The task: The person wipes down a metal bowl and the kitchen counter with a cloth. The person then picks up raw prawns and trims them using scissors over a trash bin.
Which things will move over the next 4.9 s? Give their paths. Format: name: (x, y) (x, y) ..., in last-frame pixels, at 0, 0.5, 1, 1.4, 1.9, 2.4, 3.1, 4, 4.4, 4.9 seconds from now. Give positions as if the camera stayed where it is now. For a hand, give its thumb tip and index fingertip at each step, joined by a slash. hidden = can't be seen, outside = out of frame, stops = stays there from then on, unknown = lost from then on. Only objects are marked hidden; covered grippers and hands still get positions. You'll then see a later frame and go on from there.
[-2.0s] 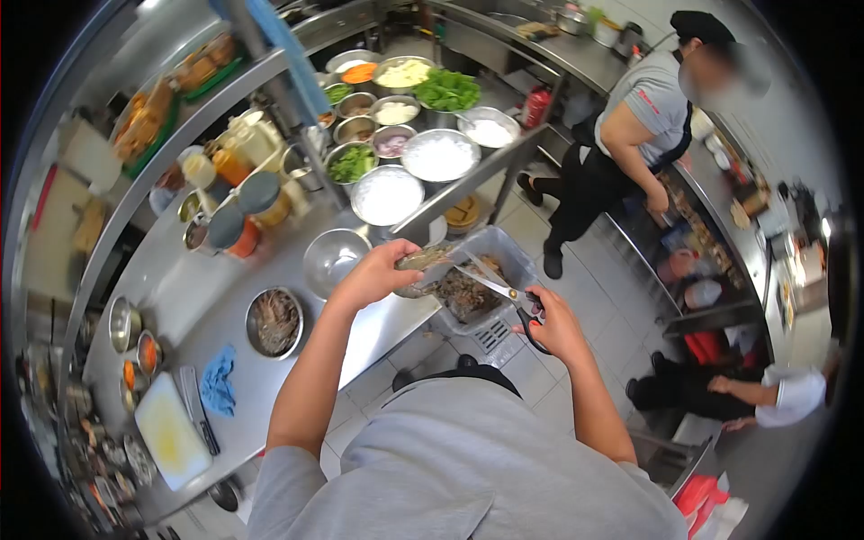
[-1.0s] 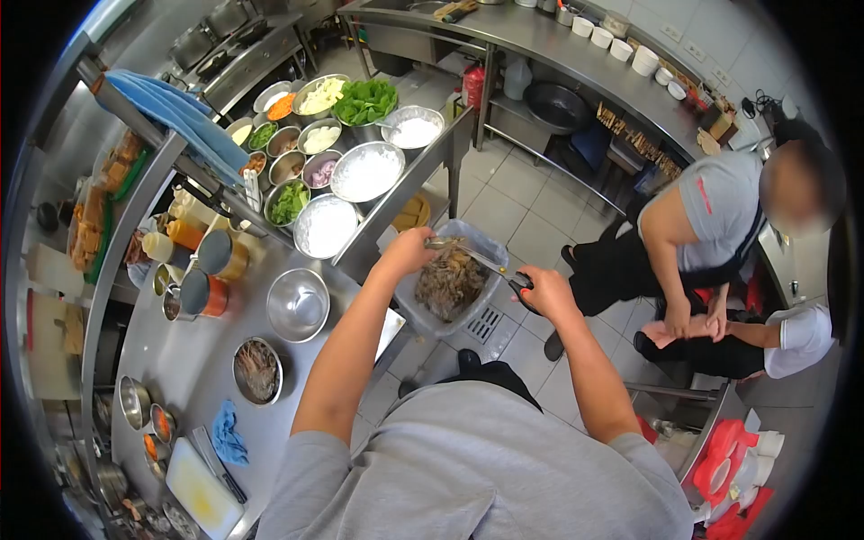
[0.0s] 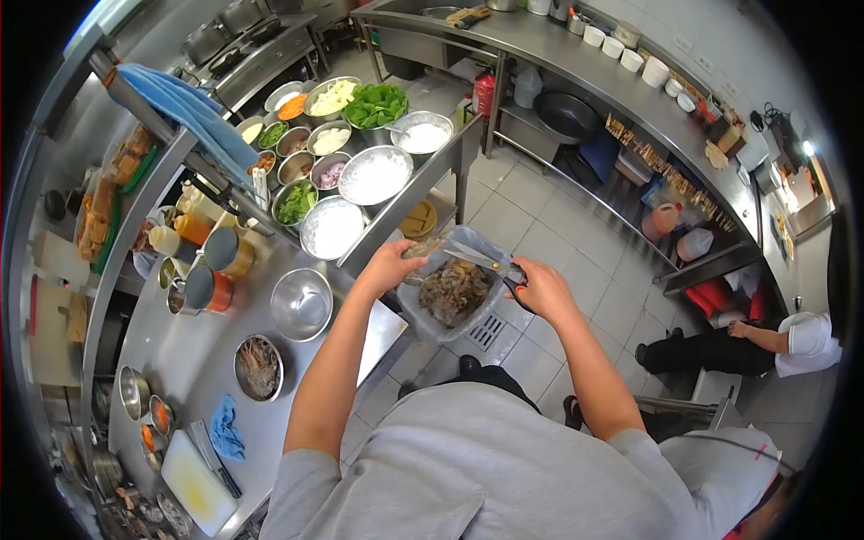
black-handled kitchen scissors: (497, 267) (505, 272) (504, 292) (493, 299) (496, 330) (509, 305) (487, 307) (495, 338) (499, 322) (487, 319)
raw prawn: (423, 250) (436, 253) (438, 248) (439, 259) (443, 274) (430, 278) (426, 301) (440, 331) (445, 316) (410, 298)
left hand: (425, 263)/(423, 253) (438, 265)/(434, 251) (444, 254)/(443, 245) (444, 265)/(445, 252) (453, 276)/(444, 265) (433, 288)/(431, 274) (429, 310)/(431, 296) (437, 324)/(442, 323) (440, 312)/(443, 306) (411, 304)/(409, 293)
right hand: (508, 294)/(515, 264) (518, 296)/(524, 279) (504, 326)/(515, 284) (494, 331)/(504, 294) (490, 350)/(499, 336) (511, 340)/(519, 306) (495, 338)/(497, 304) (495, 358)/(499, 346) (498, 349)/(507, 326) (500, 355)/(503, 312)

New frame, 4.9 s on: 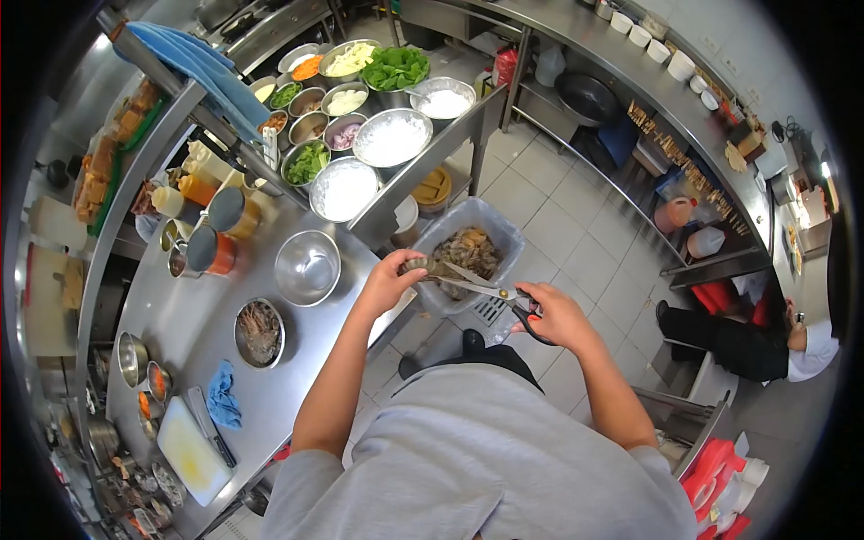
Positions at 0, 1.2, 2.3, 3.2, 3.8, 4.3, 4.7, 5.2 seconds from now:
black-handled kitchen scissors: (502, 293) (503, 306) (481, 317) (482, 320) (479, 323) (481, 314) (484, 321) (477, 320)
raw prawn: (423, 266) (400, 278) (391, 283) (392, 286) (392, 291) (391, 279) (387, 283) (395, 286)
left hand: (424, 273)/(422, 260) (405, 288)/(411, 272) (395, 297)/(402, 275) (391, 292)/(400, 276) (393, 300)/(404, 283) (390, 288)/(398, 267) (388, 288)/(395, 273) (400, 297)/(409, 282)
right hand: (514, 331)/(520, 287) (525, 334)/(506, 318) (509, 347)/(485, 330) (517, 357)/(477, 334) (502, 358)/(475, 336) (507, 353)/(479, 331) (520, 357)/(479, 339) (508, 356)/(474, 337)

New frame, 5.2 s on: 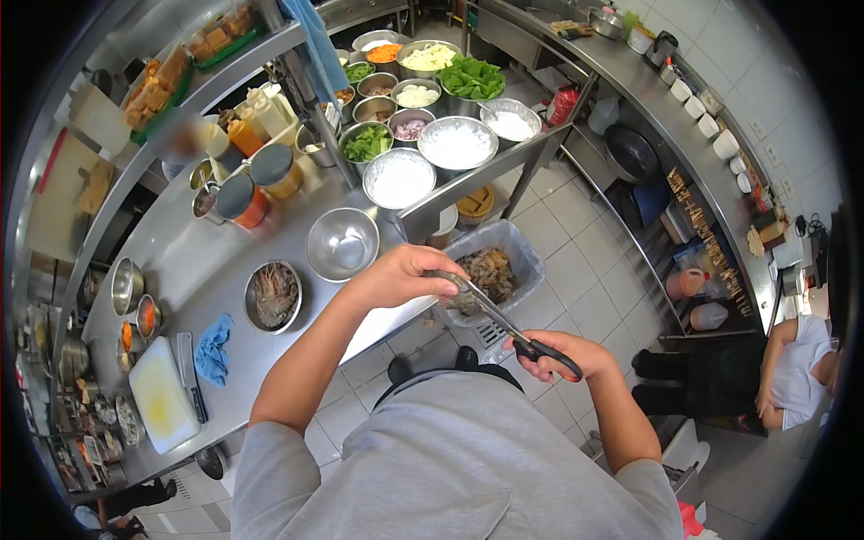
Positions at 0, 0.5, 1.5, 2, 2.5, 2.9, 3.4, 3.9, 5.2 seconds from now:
black-handled kitchen scissors: (514, 332) (514, 333) (511, 335) (512, 332) (513, 320) (510, 318) (508, 319) (505, 322) (499, 317)
raw prawn: (451, 281) (449, 283) (448, 284) (448, 280) (439, 261) (436, 268) (429, 270) (425, 272) (427, 284)
left hand: (455, 292)/(465, 281) (451, 298)/(463, 283) (455, 297)/(462, 290) (456, 295)/(465, 285) (448, 267)/(454, 259) (448, 281)/(451, 270) (441, 286)/(445, 275) (439, 285)/(442, 279) (432, 297)/(432, 286)
right hand: (536, 371)/(506, 348) (531, 370)/(509, 347) (530, 374)/(501, 349) (531, 371)/(507, 348) (528, 357)/(507, 329) (523, 351)/(506, 327) (517, 354)/(503, 325) (516, 358)/(500, 329) (512, 352)/(496, 328)

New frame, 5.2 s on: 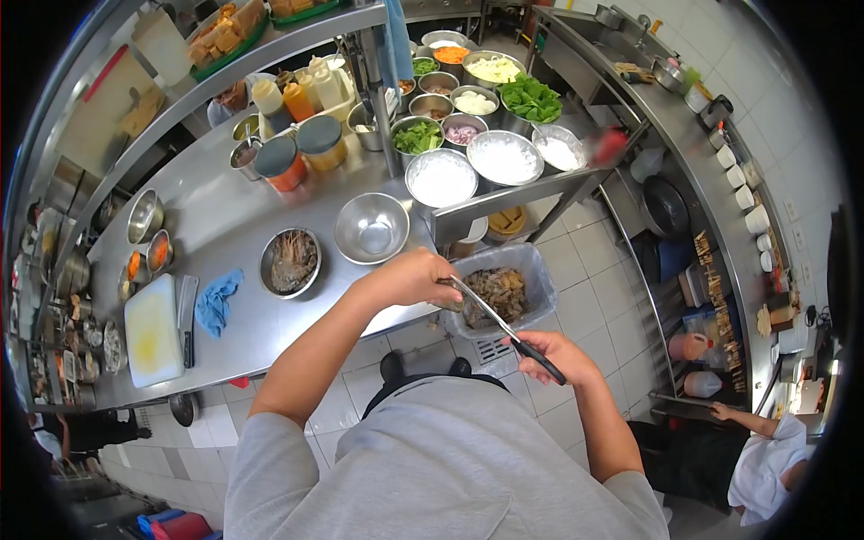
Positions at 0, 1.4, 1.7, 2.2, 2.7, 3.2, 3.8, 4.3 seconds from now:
black-handled kitchen scissors: (510, 333) (395, 310) (374, 321) (341, 317) (317, 315) (430, 293) (580, 312) (512, 286)
raw prawn: (447, 286) (171, 324) (162, 328) stops
left hand: (451, 299)/(453, 289) (152, 337)/(159, 336) (145, 336)/(150, 334) (166, 359)/(167, 368) (173, 369)/(176, 374) (316, 351)/(317, 348) (485, 270)/(485, 266) (386, 268)/(386, 250)
right hand: (515, 369)/(504, 344) (378, 337)/(387, 313) (358, 344)/(370, 319) (328, 343)/(342, 320) (310, 343)/(315, 319) (409, 323)/(424, 293) (555, 328)/(568, 312) (495, 300)/(503, 283)

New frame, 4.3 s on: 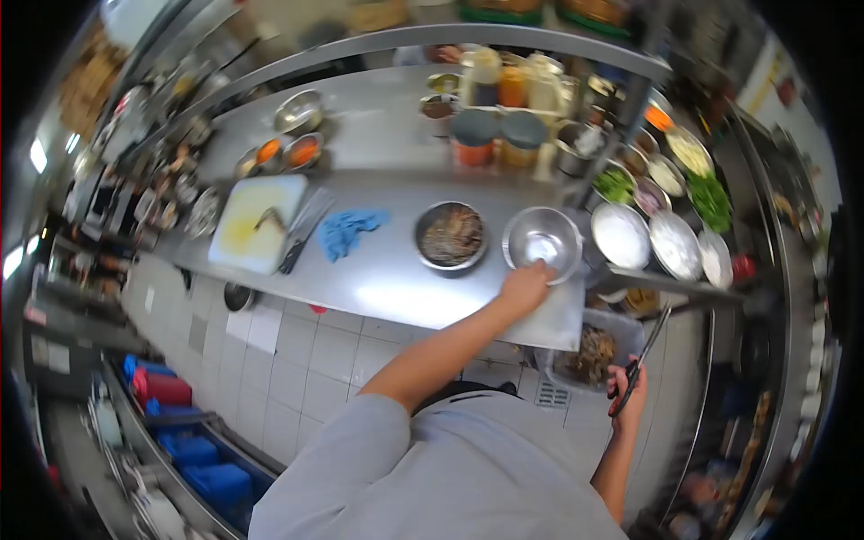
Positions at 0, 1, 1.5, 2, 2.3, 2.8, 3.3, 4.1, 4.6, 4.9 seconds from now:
black-handled kitchen scissors: (637, 364) (573, 376) (569, 375) (599, 406) (602, 395) (596, 378) (636, 375) (664, 400) (680, 412) (665, 408)
raw prawn: (270, 215) (278, 207) (412, 181) (552, 249) (537, 240) stops
raw prawn: hidden hidden hidden hidden hidden (448, 226) (585, 301) (648, 339) (658, 336) (652, 343)
left hand: (543, 291)/(551, 275) (284, 210)/(278, 198) (403, 184)/(410, 173) (544, 245)/(547, 231) (462, 235)/(444, 217) (444, 241)/(441, 223) (593, 308)/(587, 299) (653, 348)/(645, 334) (656, 348)/(658, 337) (650, 357)/(654, 347)
right hand: (620, 370)/(630, 357) (551, 383)/(570, 374) (545, 381)/(564, 369) (577, 410)/(595, 400) (583, 401)/(598, 390) (574, 388)/(590, 369) (628, 407)/(649, 382) (658, 426)/(670, 411) (660, 436)/(681, 419) (646, 432)/(672, 414)

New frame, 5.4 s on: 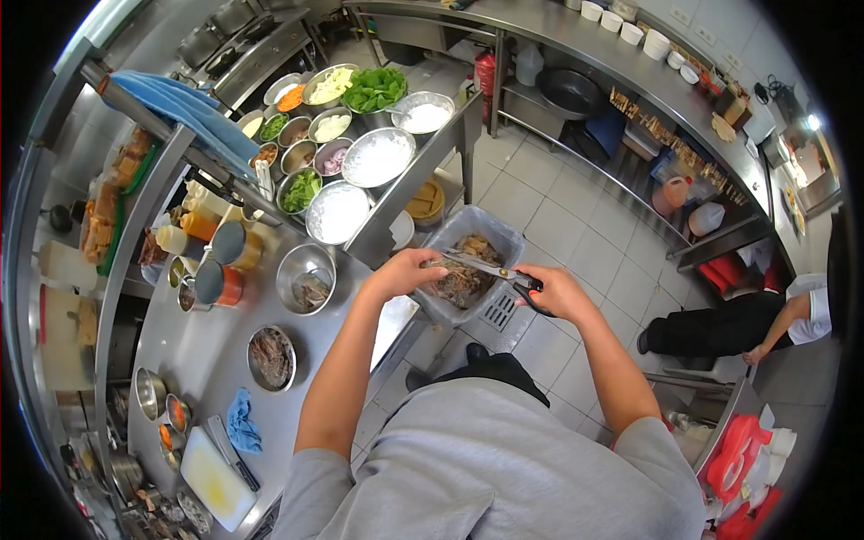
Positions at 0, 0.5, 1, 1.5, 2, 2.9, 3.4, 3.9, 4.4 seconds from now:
black-handled kitchen scissors: (504, 273) (508, 310) (516, 295) (497, 293) (494, 298) (507, 313) (495, 285) (479, 288) (492, 301)
raw prawn: (435, 265) (438, 305) (438, 279) (439, 258) (444, 262) (436, 273) (416, 266) (406, 273) (401, 277)
left hand: (445, 274)/(444, 266) (454, 293)/(449, 298) (447, 278)/(445, 279) (446, 264)/(446, 255) (446, 272)/(447, 262) (443, 284)/(434, 274) (410, 269)/(409, 259) (406, 280)/(407, 268) (406, 284)/(409, 270)
right hand: (528, 297)/(517, 271) (511, 331)/(510, 314) (512, 324)/(517, 304) (502, 329)/(511, 287) (501, 330)/(508, 292) (503, 341)/(511, 322) (507, 320)/(511, 281) (503, 317)/(496, 277) (508, 328)/(495, 302)

